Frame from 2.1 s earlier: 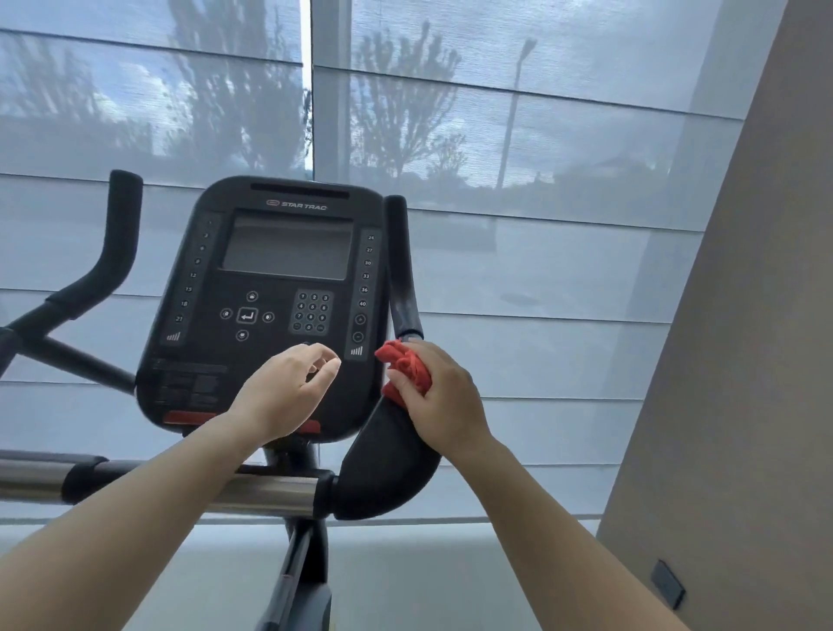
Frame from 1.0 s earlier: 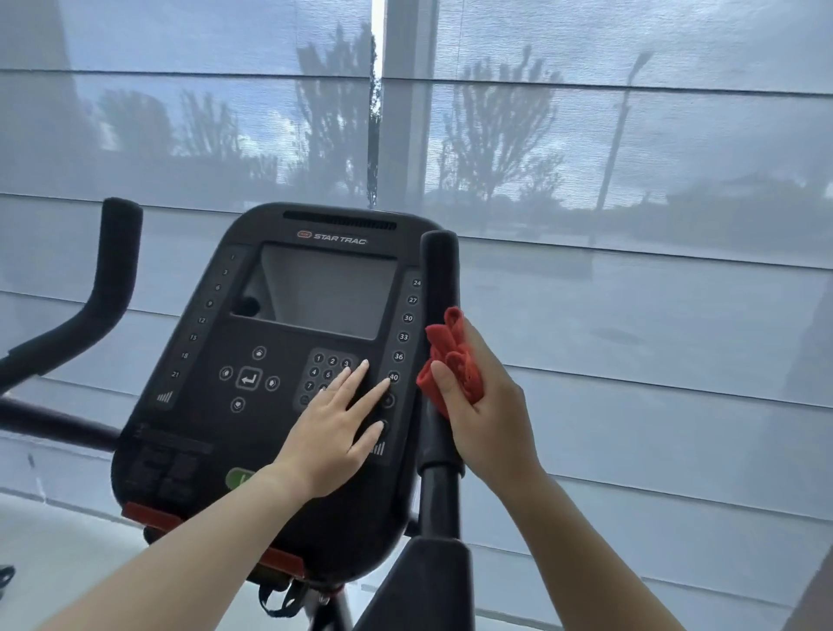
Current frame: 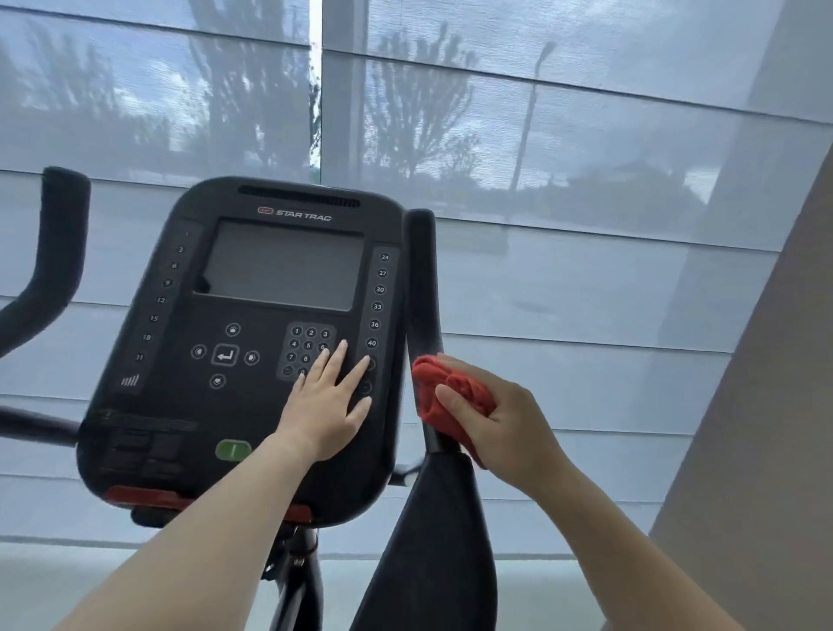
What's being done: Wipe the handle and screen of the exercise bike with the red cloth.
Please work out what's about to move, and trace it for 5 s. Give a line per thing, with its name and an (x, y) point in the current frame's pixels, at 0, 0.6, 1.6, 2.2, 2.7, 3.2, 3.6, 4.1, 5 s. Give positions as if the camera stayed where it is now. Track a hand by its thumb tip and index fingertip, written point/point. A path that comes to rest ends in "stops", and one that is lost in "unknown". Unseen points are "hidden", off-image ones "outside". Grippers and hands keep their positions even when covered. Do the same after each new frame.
red cloth: (450, 401) (433, 399) (426, 254) (424, 347) (445, 325) (393, 215) (398, 226) (422, 291) (462, 336)
left hand: (368, 393)/(365, 350) (365, 394)/(366, 354) (351, 382)/(354, 341) (360, 384)/(358, 345) (363, 380)/(362, 342) (346, 378)/(349, 339) (340, 385)/(349, 342) (347, 385)/(348, 343) (350, 336)/(349, 301)
right hand: (435, 391)/(424, 360) (416, 398)/(414, 360) (414, 262)/(432, 215) (414, 349)/(414, 315) (432, 333)/(423, 297) (369, 220)/(387, 213) (383, 228)/(384, 201) (406, 295)/(432, 245) (456, 322)/(446, 306)

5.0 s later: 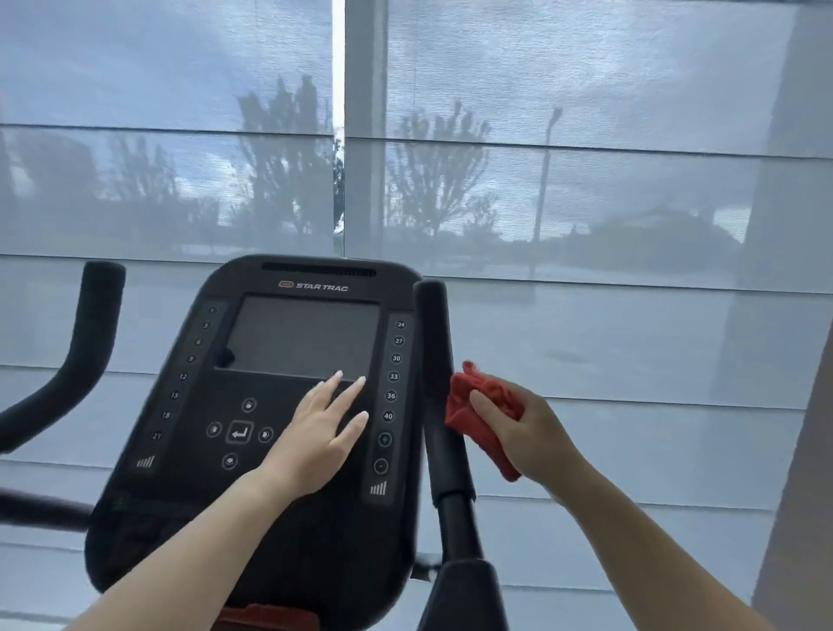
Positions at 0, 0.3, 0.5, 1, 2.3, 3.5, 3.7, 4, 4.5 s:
red cloth: (480, 411) (477, 327) (455, 320) (453, 343) (451, 364) (437, 495) (440, 496) (432, 463) (434, 427)
left hand: (363, 412)/(363, 373) (399, 305)/(398, 270) (400, 281)/(398, 244) (330, 413)/(321, 382) (336, 434)/(317, 398) (330, 464)/(318, 422) (333, 464)/(318, 421) (332, 465)/(317, 421) (332, 451)/(324, 409)
right hand: (472, 396)/(462, 378) (473, 301)/(464, 295) (454, 289)/(440, 307) (443, 321)/(435, 312) (439, 345)/(437, 320) (416, 497)/(418, 444) (428, 501)/(419, 450) (420, 460)/(421, 419) (427, 418)/(412, 380)

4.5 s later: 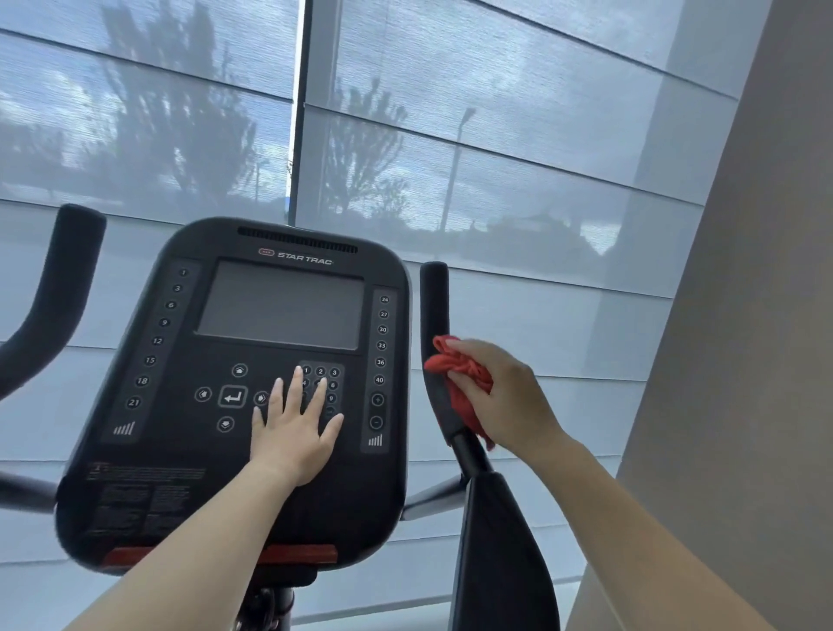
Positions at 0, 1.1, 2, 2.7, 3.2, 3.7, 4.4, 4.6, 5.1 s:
red cloth: (459, 380) (419, 346) (473, 430) (510, 514) (515, 514) (457, 447) (502, 463) (501, 461) (466, 420)
left hand: (338, 410)/(323, 374) (330, 421)/(328, 387) (335, 428)/(329, 384) (338, 433)/(330, 390) (340, 435)/(330, 392) (349, 423)/(343, 385) (530, 457)/(514, 404) (529, 480)/(514, 414) (463, 428)/(467, 383)
right hand: (453, 373)/(441, 343) (405, 369)/(403, 352) (464, 447)/(453, 416) (495, 510)/(485, 471) (494, 507)/(484, 475) (444, 447)/(446, 401) (551, 475)/(547, 427) (557, 469)/(557, 430) (530, 509)/(518, 461)

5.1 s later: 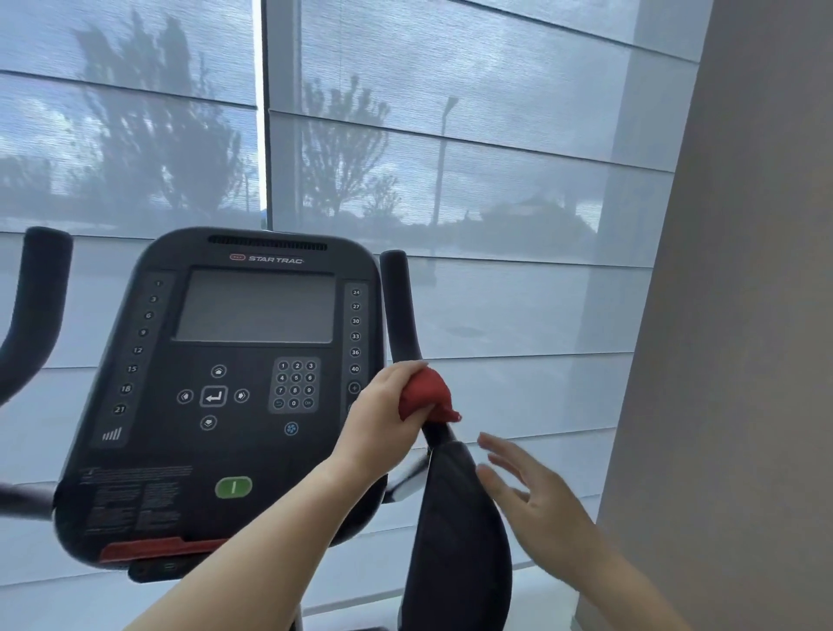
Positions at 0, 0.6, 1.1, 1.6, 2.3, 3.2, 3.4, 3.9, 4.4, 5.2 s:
red cloth: (428, 396) (375, 354) (373, 303) (384, 346) (431, 415) (446, 504) (414, 505) (420, 556) (426, 601) (421, 607)
left hand: (425, 403)/(427, 361) (389, 341)/(378, 309) (391, 270)/(383, 261) (396, 329)/(393, 311) (448, 407)/(448, 363) (421, 546)/(414, 459) (362, 539)/(358, 485) (332, 548)/(326, 540) (309, 543)/(309, 534) (270, 562)/(265, 539)
right hand: (479, 468)/(475, 428) (466, 372)/(461, 352) (420, 240)/(408, 235) (441, 323)/(415, 317) (499, 388)/(467, 373) (459, 434)/(434, 420) (392, 518)/(384, 474) (417, 575)/(402, 543) (426, 628)/(404, 572) outside/(400, 578)

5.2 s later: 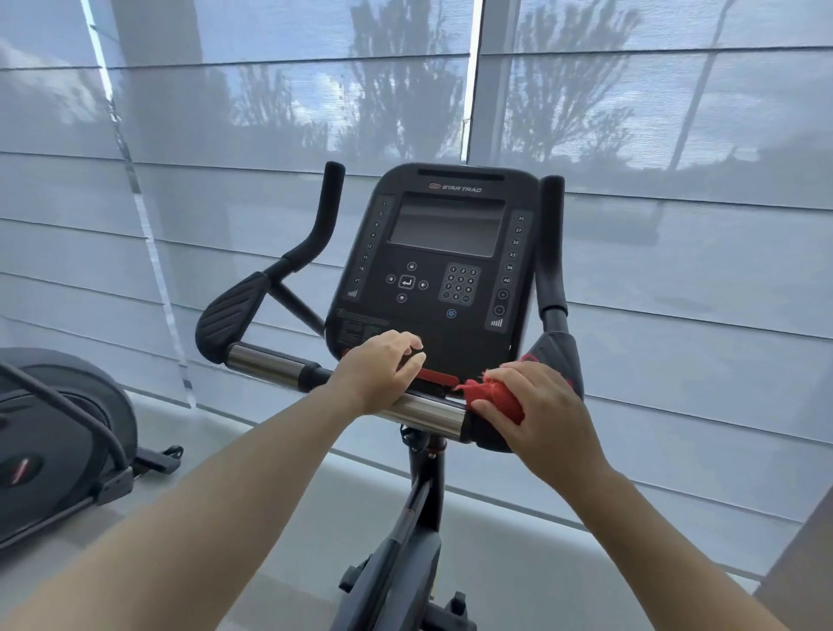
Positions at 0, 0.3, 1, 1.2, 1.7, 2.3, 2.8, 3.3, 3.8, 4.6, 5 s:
red cloth: (496, 396) (428, 387) (356, 385) (352, 382) (355, 376) (262, 348) (232, 348) (249, 350) (210, 369) (220, 304) (200, 299)
left hand: (420, 353)/(420, 348) (346, 331)/(348, 334) (317, 329)/(327, 335) (310, 332)/(327, 331) (316, 334)/(328, 331) (243, 298)/(270, 314) (234, 300)/(265, 316) (240, 301)/(264, 308) (144, 340)/(205, 331) (163, 291)/(202, 282) (189, 288)/(228, 285)
right hand: (479, 398)/(489, 382) (409, 381)/(422, 377) (338, 377)/(368, 365) (330, 376)/(366, 364) (335, 370)/(369, 369) (241, 337)/(287, 343) (214, 350)/(254, 332) (237, 347)/(269, 334) (192, 365)/(230, 359) (210, 299)/(241, 294) (186, 294)/(218, 286)

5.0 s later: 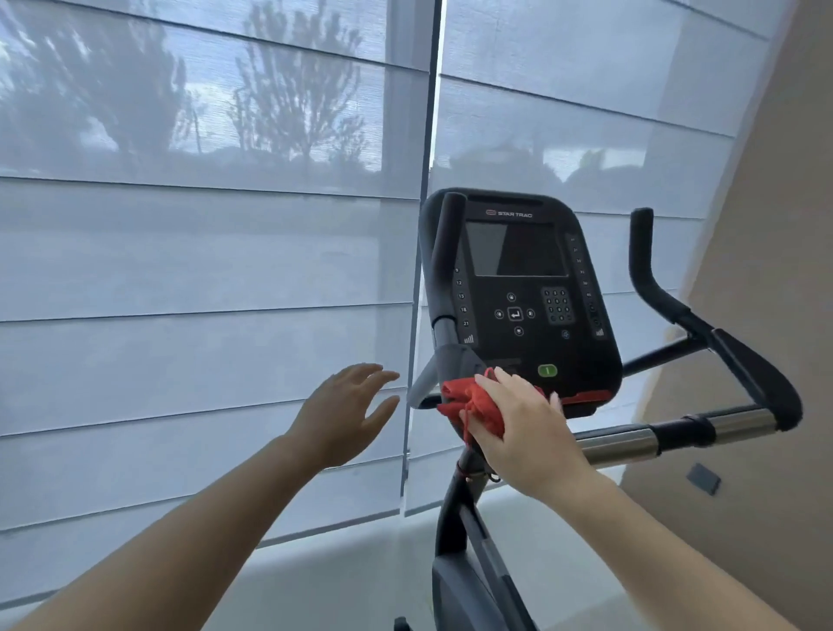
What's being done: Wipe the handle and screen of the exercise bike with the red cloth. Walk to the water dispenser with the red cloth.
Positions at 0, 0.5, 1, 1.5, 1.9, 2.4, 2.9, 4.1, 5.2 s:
red cloth: (471, 405) (455, 371) (444, 367) (456, 380) (459, 394) (431, 547) outside hidden hidden
left hand: (399, 396)/(399, 373) (401, 384)/(407, 359) (400, 386)/(404, 364) (401, 413)/(409, 387) (342, 496)/(350, 467) (339, 541)/(349, 499) outside unknown
right hand: (460, 405)/(466, 379) (435, 377)/(443, 340) (437, 340)/(451, 325) (437, 386)/(476, 352) (441, 409)/(468, 373) (402, 565)/(422, 496) outside unknown

